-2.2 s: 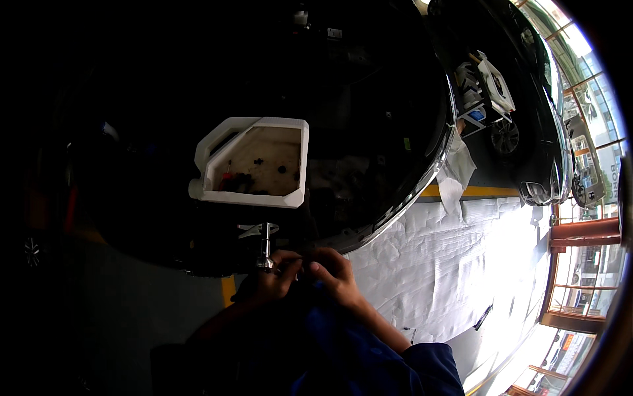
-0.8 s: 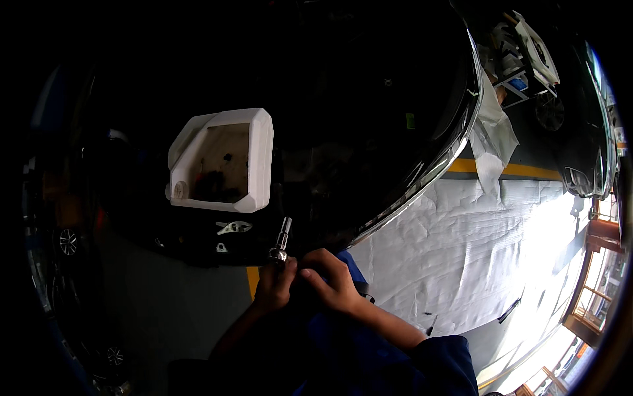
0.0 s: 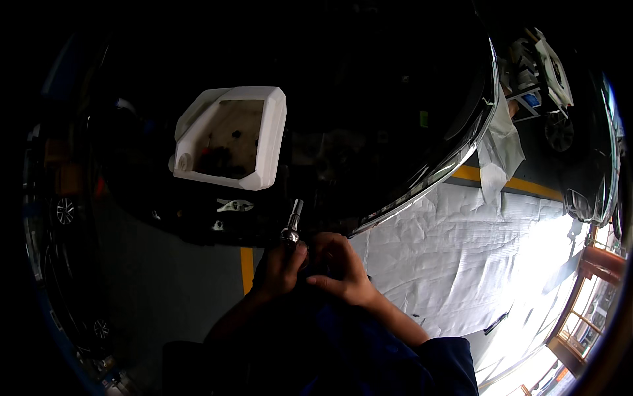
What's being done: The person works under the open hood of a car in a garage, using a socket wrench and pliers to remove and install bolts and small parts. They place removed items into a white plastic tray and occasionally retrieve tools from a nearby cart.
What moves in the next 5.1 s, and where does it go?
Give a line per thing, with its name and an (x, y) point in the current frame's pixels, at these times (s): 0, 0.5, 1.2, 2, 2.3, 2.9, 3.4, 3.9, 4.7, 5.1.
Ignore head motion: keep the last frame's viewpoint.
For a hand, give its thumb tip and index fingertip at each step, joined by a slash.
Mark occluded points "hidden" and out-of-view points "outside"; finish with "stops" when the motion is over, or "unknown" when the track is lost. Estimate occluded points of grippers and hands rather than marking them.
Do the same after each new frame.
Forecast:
chrome ratchet socket wrench: (290, 235) (293, 241) (299, 235) (246, 240) (232, 233) (221, 232) (235, 237) (271, 232) (351, 195) (341, 196)
left hand: (303, 247)/(305, 260) (304, 252)/(304, 262) (311, 248)/(311, 256) (262, 245)/(259, 259) (241, 242)/(239, 251) (226, 240)/(222, 248) (239, 249)/(236, 253) (264, 252)/(271, 247) (343, 237)/(334, 214) (337, 222)/(333, 201)
right hand: (312, 269)/(315, 250) (310, 268)/(312, 245) (322, 252)/(320, 247) (336, 195)/(336, 191) (332, 194)/(331, 191) (333, 196)/(338, 193) (334, 190)/(342, 191) (310, 204)/(324, 191) (343, 194)/(347, 182) (336, 194)/(334, 183)

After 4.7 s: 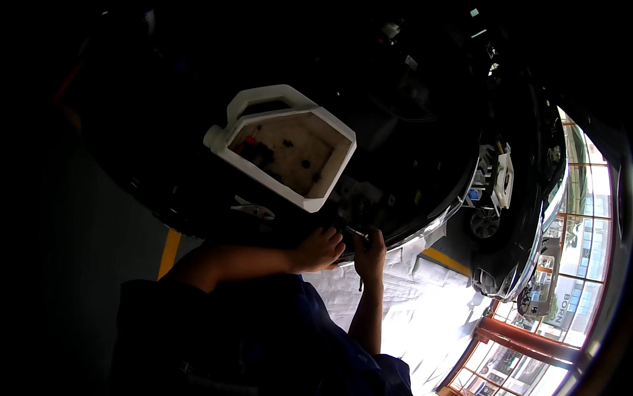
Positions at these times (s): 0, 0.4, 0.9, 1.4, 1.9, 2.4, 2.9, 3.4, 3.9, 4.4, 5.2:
chrome ratchet socket wrench: (365, 239) (357, 237) (345, 230) (347, 232) (344, 231) (356, 266) (344, 230) (345, 229) (346, 226) (349, 223) (342, 228)
left hand: (335, 266)/(335, 247) (337, 253)/(339, 236) (340, 217)/(337, 223) (342, 221)/(339, 224) (341, 224)/(341, 222) (340, 219)/(340, 220) (340, 218)/(342, 220) (340, 223)/(340, 221) (340, 219)/(340, 220) (342, 211)/(346, 219) (340, 220)/(340, 218)
right hand: (359, 235)/(364, 228) (353, 234)/(355, 225) (343, 234)/(349, 225) (343, 230)/(353, 228) (344, 235)/(348, 232) (340, 233)/(343, 233) (344, 236)/(348, 227) (343, 231)/(351, 226) (341, 231)/(351, 223) (343, 228)/(354, 221) (341, 234)/(348, 229)

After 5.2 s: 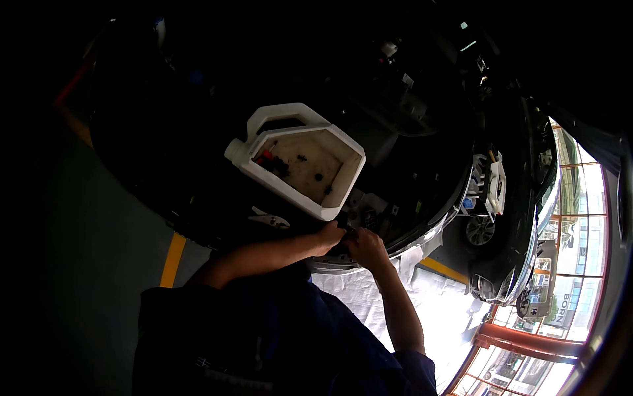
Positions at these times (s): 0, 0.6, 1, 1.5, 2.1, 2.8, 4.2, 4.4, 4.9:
chrome ratchet socket wrench: (351, 236) (380, 238) (355, 238) (375, 230) (399, 206) (399, 225) (383, 229) (348, 240) (301, 242)
left hand: (347, 229)/(347, 228) (347, 231)/(348, 229) (348, 231)/(348, 229) (344, 233)/(345, 229) (344, 231)/(346, 229) (345, 232)/(346, 227) (347, 243)/(344, 237) (318, 243)/(321, 232) (251, 219)/(254, 204)
right hand: (351, 242)/(357, 237) (352, 245)/(357, 242) (350, 244)/(354, 240) (367, 231)/(370, 226) (374, 221)/(371, 217) (370, 225)/(370, 221) (355, 246)/(354, 241) (348, 259)/(345, 250) (286, 235)/(298, 226)

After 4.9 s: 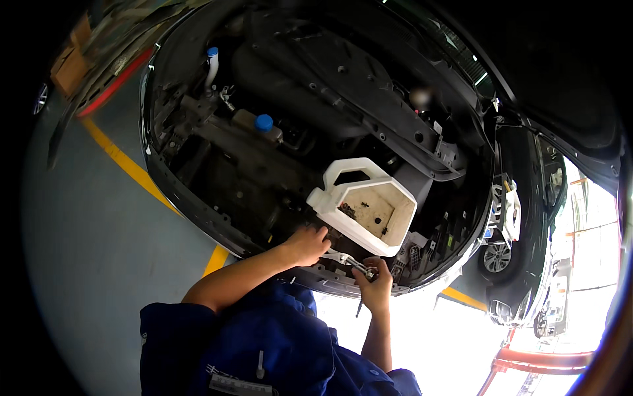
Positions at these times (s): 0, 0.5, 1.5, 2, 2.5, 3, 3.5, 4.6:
chrome ratchet socket wrench: (369, 274) (343, 259) (341, 253) (326, 279) (325, 282) (324, 284) hidden (328, 274)
slip-joint pliers with dark handles: (329, 253) (243, 236) (222, 219) (256, 169) (259, 161) stops
left hand: (316, 257)/(320, 244) (232, 248)/(229, 231) (208, 224)/(214, 207) (244, 175)/(249, 160) (246, 173)/(251, 157) (219, 201)/(221, 194) stops
right hand: (356, 270)/(365, 262) (339, 255)/(345, 247) (335, 245)/(345, 249) (338, 237)/(346, 247) (335, 239)/(345, 246) (334, 241)/(342, 246) (335, 238)/(344, 244) (335, 254)/(347, 255)

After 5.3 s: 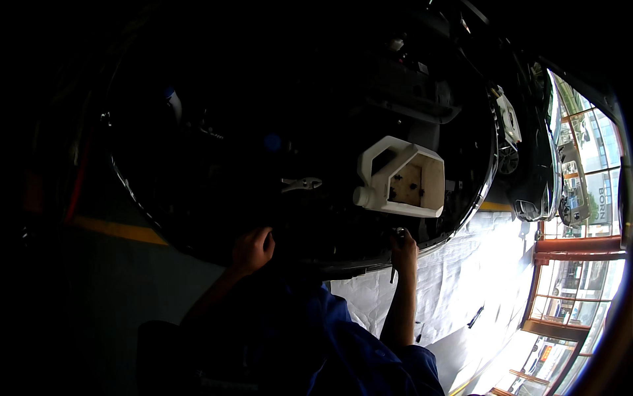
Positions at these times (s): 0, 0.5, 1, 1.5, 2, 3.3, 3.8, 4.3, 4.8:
chrome ratchet socket wrench: (396, 251) (394, 252) (397, 229) (396, 231) (381, 254) (409, 245) (403, 233) (320, 233) (309, 231)
left hand: (271, 236)/(270, 229) (271, 236)/(270, 228) (271, 236)/(270, 228) (271, 236)/(270, 229) (271, 237)/(269, 230) (273, 237)/(271, 230) (273, 236)/(271, 227) (281, 218)/(281, 220) (289, 217)/(293, 212)
right hand: (393, 235)/(398, 230) (387, 229)/(395, 224) (393, 236)/(399, 216) (387, 229)/(393, 220) (389, 222)/(385, 227) (389, 229)/(399, 220) (389, 229)/(400, 221) (311, 236)/(314, 226) (298, 231)/(302, 222)

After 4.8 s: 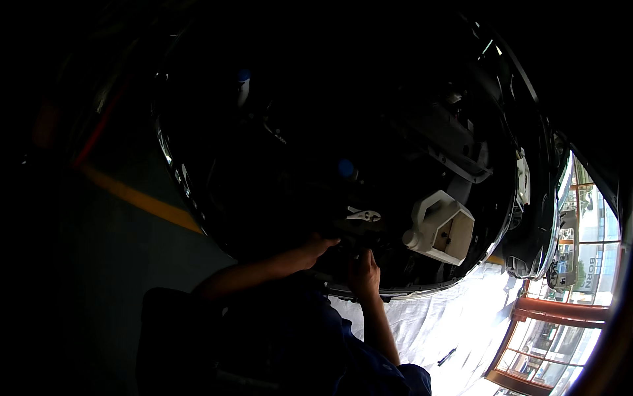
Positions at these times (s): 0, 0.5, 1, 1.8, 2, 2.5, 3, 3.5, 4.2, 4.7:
chrome ratchet socket wrench: (362, 257) (353, 246) (350, 244) (346, 242) (346, 242) (343, 241) (344, 241) (344, 238) (367, 269) (346, 250)
left hand: (340, 239)/(341, 233) (341, 239)/(340, 228) (341, 238)/(342, 230) (339, 238)/(339, 234) (339, 240)/(340, 236) (334, 236)/(336, 233) (334, 236)/(336, 234) (333, 235)/(337, 233) (332, 235)/(333, 231) (332, 249)/(338, 239)
right hand: (351, 255)/(357, 248) (346, 246)/(353, 244) (342, 246)/(352, 242) (340, 248)/(353, 238) (339, 246)/(355, 239) (338, 246)/(351, 240) (338, 244)/(351, 245) (337, 244)/(350, 244) (336, 258)/(344, 242) (335, 253)/(348, 247)

